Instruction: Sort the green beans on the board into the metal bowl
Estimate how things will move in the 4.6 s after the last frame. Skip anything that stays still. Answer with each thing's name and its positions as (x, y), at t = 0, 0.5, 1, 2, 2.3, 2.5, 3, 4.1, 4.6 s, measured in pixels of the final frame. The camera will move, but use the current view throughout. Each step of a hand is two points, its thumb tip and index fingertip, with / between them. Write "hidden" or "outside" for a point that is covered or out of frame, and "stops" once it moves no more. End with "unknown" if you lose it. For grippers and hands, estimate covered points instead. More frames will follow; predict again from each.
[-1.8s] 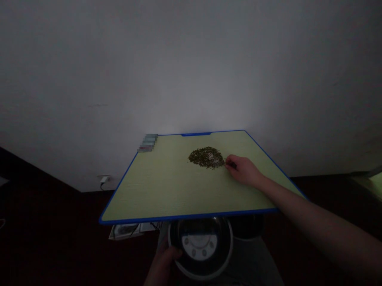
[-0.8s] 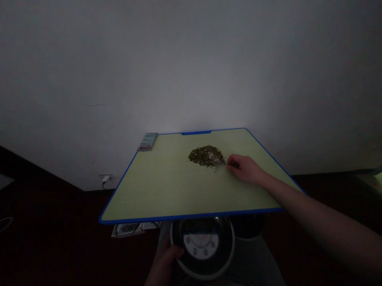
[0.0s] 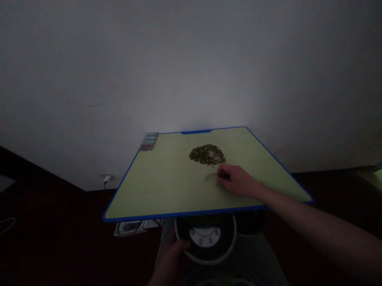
clear plastic protractor: (213, 178) (206, 194) (203, 205) (213, 155) (217, 161) (215, 164) (217, 163) (212, 171) (206, 196)
right hand: (220, 179)/(221, 179) (214, 197)/(213, 195) (211, 205)/(210, 203) (218, 158)/(214, 153) (225, 166)/(218, 161) (224, 169)/(217, 164) (225, 169)/(219, 164) (221, 173)/(212, 170) (215, 195)/(205, 192)

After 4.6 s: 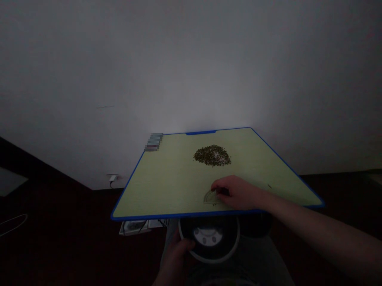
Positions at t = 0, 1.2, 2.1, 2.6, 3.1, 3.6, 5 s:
clear plastic protractor: (212, 197) (220, 161) (220, 162) (218, 161) (215, 161) (207, 170) (215, 185)
right hand: (221, 196)/(211, 193) (228, 165)/(222, 160) (227, 166)/(222, 161) (226, 165)/(219, 161) (223, 164)/(217, 161) (215, 170)/(208, 167) (225, 184)/(216, 182)

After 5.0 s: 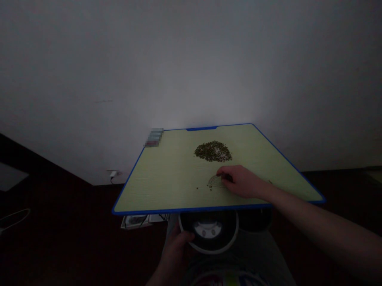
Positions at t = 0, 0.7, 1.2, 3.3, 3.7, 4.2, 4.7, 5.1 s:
metal bowl: (208, 226) (209, 226) (207, 226) (201, 224) (191, 223) (186, 223) (184, 224) (188, 224)
metal bowl: (255, 218) (255, 218) (255, 218) (255, 218) (246, 219) (241, 228) (239, 224) (238, 220)
clear plastic protractor: (215, 181) (205, 181) (201, 190) hidden hidden hidden hidden hidden
left hand: (194, 235)/(190, 210) (194, 236)/(192, 213) (193, 235)/(191, 213) (188, 231)/(186, 210) (181, 228)/(177, 209) (176, 231)/(172, 210) (172, 234)/(169, 212) (176, 233)/(173, 212)
right hand: (226, 180)/(217, 178) (214, 181)/(206, 177) (209, 189)/(200, 185) (286, 237)/(280, 240) (262, 219)/(257, 226) (259, 239)/(259, 248) unknown

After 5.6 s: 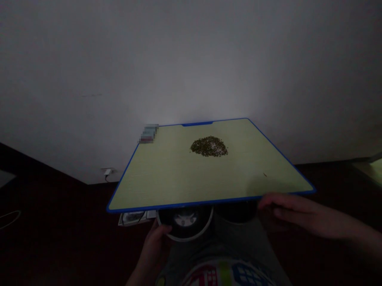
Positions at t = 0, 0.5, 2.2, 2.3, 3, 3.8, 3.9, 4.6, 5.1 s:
metal bowl: (185, 218) (181, 220) (173, 221) stops
metal bowl: (235, 211) (234, 211) (227, 237) (221, 234) (214, 228) (215, 227) (214, 227) (215, 226) (218, 226)
clear plastic protractor: hidden hidden hidden hidden (206, 165) (208, 193) (209, 195) (247, 156) (234, 153)
left hand: (172, 227)/(168, 206) (169, 231)/(166, 211) (208, 241)/(206, 224) (207, 240)/(203, 216) (198, 236)/(198, 216) (199, 235)/(197, 210) (198, 235)/(197, 210) (200, 234)/(199, 209) (203, 233)/(198, 209)
right hand: (269, 209)/(259, 211) (256, 225)/(251, 222) unknown

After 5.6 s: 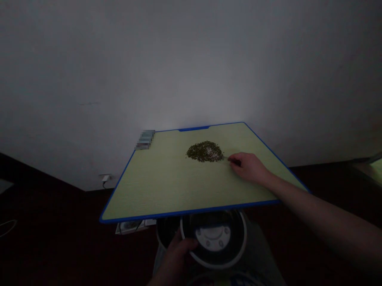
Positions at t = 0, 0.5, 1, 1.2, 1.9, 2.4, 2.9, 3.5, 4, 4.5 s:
clear plastic protractor: (226, 160) (225, 159) (226, 159) (226, 159) (226, 160) (224, 159) (222, 159) (223, 159) (220, 160) (213, 175)
right hand: (232, 163)/(228, 164) (232, 162)/(227, 162) (232, 163)/(228, 162) (234, 163)/(229, 163) (233, 163)/(227, 163) (231, 162)/(227, 163) (229, 161)/(225, 162) (228, 162)/(224, 162) (227, 162)/(223, 163) (223, 175)/(218, 176)

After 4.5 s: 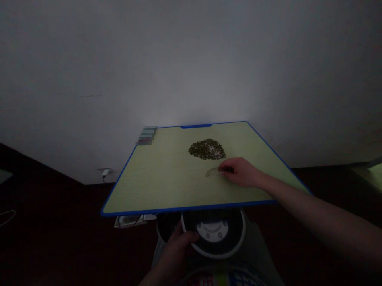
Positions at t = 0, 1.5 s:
clear plastic protractor: (215, 172) (224, 195)
right hand: (225, 173)/(220, 174) (235, 195)/(231, 197)

